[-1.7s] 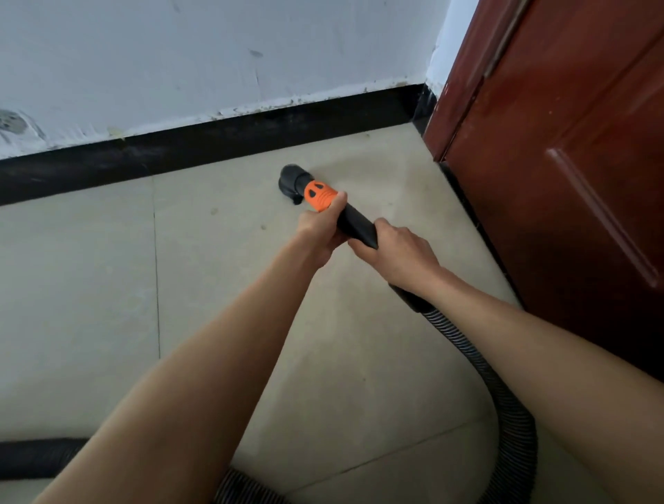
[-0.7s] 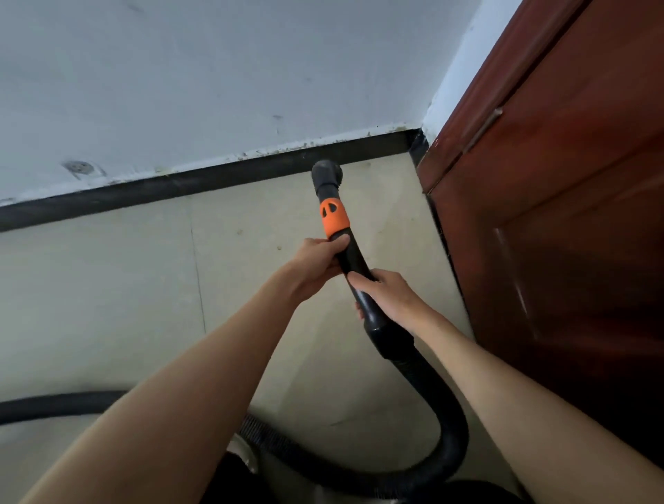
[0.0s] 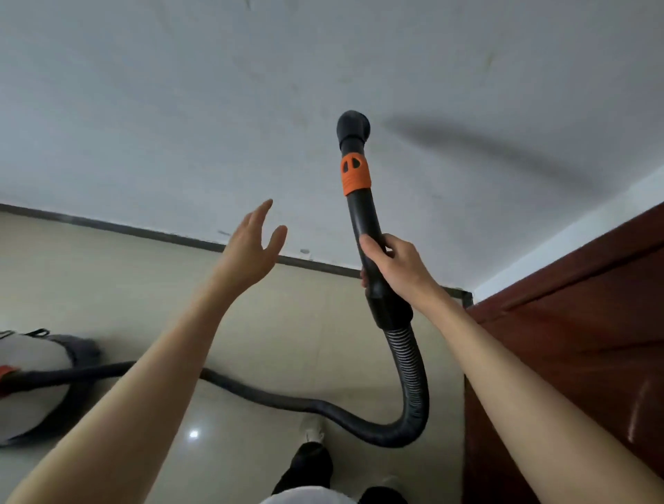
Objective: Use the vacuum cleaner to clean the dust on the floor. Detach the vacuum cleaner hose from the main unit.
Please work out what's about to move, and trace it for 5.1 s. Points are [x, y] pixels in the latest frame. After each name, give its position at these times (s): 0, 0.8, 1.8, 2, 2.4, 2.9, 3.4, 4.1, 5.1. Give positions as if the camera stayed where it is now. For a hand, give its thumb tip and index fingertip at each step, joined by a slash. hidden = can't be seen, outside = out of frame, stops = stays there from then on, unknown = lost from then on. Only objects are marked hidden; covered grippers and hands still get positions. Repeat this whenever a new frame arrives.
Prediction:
black vacuum hose with nozzle: [391, 310] [10, 329] outside outside outside outside outside outside outside
left hand: [282, 227]/[267, 200] outside outside outside outside outside outside outside outside
right hand: [358, 238]/[363, 255] outside outside outside outside outside outside outside outside

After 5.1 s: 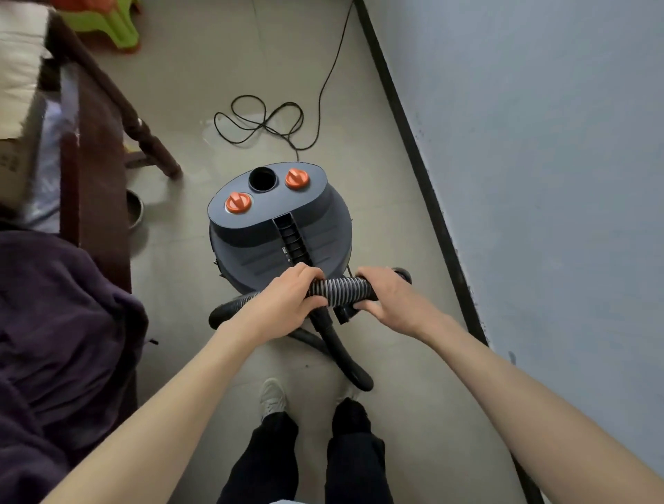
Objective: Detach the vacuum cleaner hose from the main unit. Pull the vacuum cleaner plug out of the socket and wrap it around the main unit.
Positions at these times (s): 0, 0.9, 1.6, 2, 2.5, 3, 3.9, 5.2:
black vacuum hose with nozzle: [338, 291] [326, 315] [315, 308] [314, 311] [315, 296] [334, 294] [334, 294] hidden
left hand: [328, 294]/[328, 273] [321, 330]/[309, 309] [311, 308]/[296, 306] [309, 308]/[294, 308] [303, 300]/[290, 296] [342, 293]/[325, 266] [494, 46]/[473, 5] outside
right hand: [354, 300]/[356, 280] [346, 312]/[351, 299] [328, 301]/[343, 286] [323, 301]/[345, 286] [331, 293]/[341, 284] [386, 284]/[386, 255] [569, 32]/outside outside

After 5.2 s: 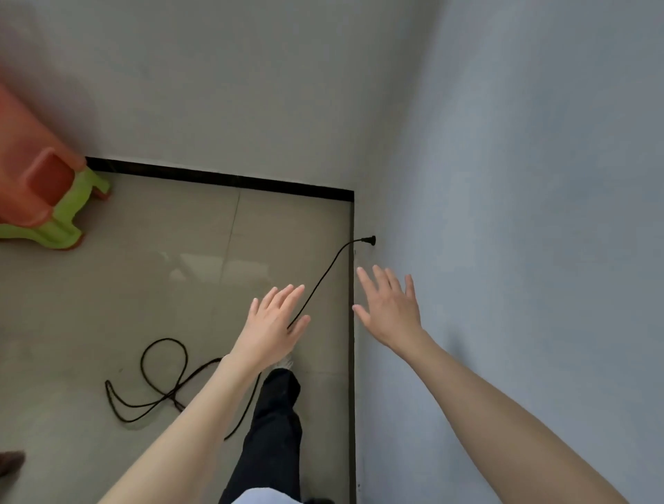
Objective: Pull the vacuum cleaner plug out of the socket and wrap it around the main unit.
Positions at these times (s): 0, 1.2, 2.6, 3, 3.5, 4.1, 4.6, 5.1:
black power cord with plug: [182, 387] [325, 261] [181, 272] [73, 333] [83, 412] [151, 422] [182, 416] [185, 413]
left hand: [306, 312]/[300, 280] [363, 238]/[363, 243] [150, 241]/[127, 227] outside [56, 462]/[56, 460] [196, 455]/[193, 452] [221, 387]/[215, 384] [209, 394]/[219, 383]
right hand: [354, 299]/[362, 262] [376, 250]/[372, 231] [176, 218]/[174, 225] [77, 284]/[95, 285] [103, 350]/[95, 354] [145, 402]/[147, 405] [201, 384]/[212, 372] [195, 389]/[194, 391]

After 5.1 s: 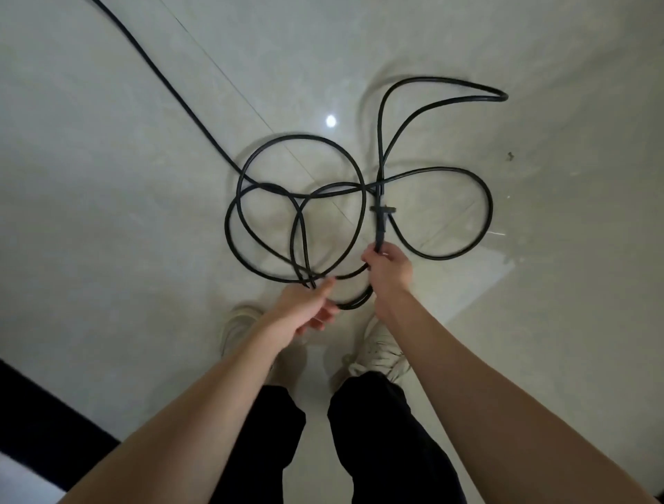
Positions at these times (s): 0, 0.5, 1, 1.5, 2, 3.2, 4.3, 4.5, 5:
black power cord with plug: [342, 208] [345, 198] [350, 189] [324, 160] hidden hidden hidden hidden hidden
left hand: [332, 275]/[336, 312] [287, 215]/[246, 200] [305, 205]/[288, 176] [232, 160]/[225, 152] unknown
right hand: [366, 250]/[364, 249] [349, 225]/[381, 222] [377, 217]/[375, 222] [391, 192]/[393, 189] unknown

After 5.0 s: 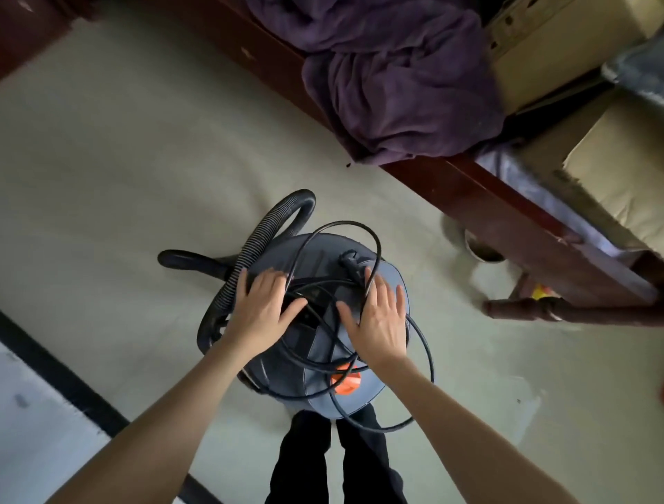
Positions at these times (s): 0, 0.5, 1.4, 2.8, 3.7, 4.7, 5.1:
grey canister vacuum cleaner: [320, 322] [322, 317] [417, 365] [516, 373] [575, 432] [660, 429] outside
black power cord with plug: [330, 317] [321, 314] [615, 313] stops
left hand: [303, 293]/[282, 291] [302, 319]/[290, 275] [433, 396]/[418, 345] [594, 394]/[606, 365] outside outside outside
right hand: [339, 298]/[365, 280] [326, 310]/[366, 279] [458, 371]/[506, 330] [615, 434]/[623, 417] outside outside outside

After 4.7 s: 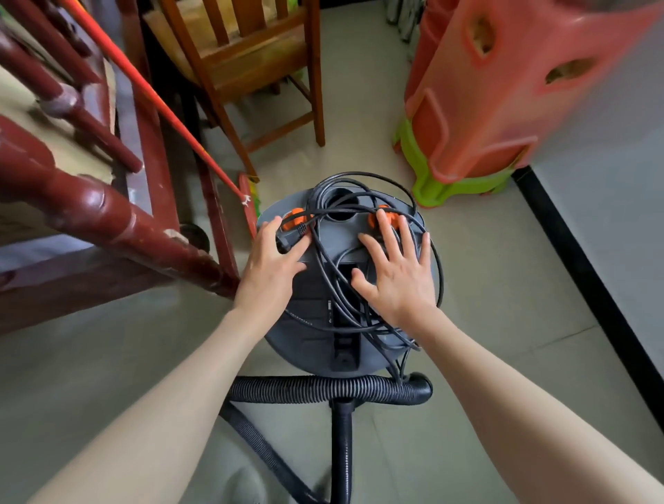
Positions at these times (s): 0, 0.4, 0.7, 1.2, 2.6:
grey canister vacuum cleaner: [340, 283] [330, 198] [331, 138] [366, 83] [357, 31]
left hand: [291, 266]/[300, 235] [294, 189]/[299, 161] [321, 108]/[319, 81] [341, 58]/[339, 40] [369, 5]/outside
right hand: [354, 268]/[363, 233] [349, 174]/[358, 154] [349, 118]/[356, 107] [380, 58]/[377, 52] outside

